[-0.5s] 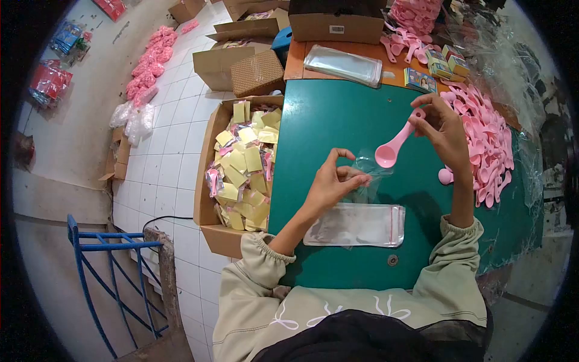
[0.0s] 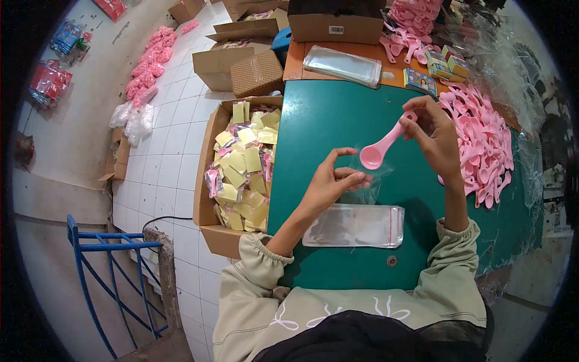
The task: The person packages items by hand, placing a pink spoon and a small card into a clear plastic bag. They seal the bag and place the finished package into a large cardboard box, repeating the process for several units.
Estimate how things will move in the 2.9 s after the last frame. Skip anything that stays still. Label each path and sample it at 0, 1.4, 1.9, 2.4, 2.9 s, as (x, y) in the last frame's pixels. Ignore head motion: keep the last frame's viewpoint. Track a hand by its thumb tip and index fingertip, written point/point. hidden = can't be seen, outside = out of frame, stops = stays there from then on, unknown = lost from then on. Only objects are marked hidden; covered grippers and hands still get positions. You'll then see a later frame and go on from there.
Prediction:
pink plastic spoon: (385, 144) (340, 185) (338, 185) (350, 191) (362, 205)
clear plastic bag: (367, 178) (348, 160) (353, 159) (359, 176) (373, 194)
small illustrated card: (420, 81) (419, 80) (424, 78) (395, 163) (383, 189)
left hand: (362, 173)/(356, 154) (326, 142)/(349, 150) (334, 145)/(354, 153) (356, 158)/(364, 166) (376, 180)/(372, 151)
right hand: (402, 120)/(406, 111) (431, 82)/(437, 86) (444, 73)/(447, 64) (417, 151)/(418, 141) (379, 192)/(383, 178)

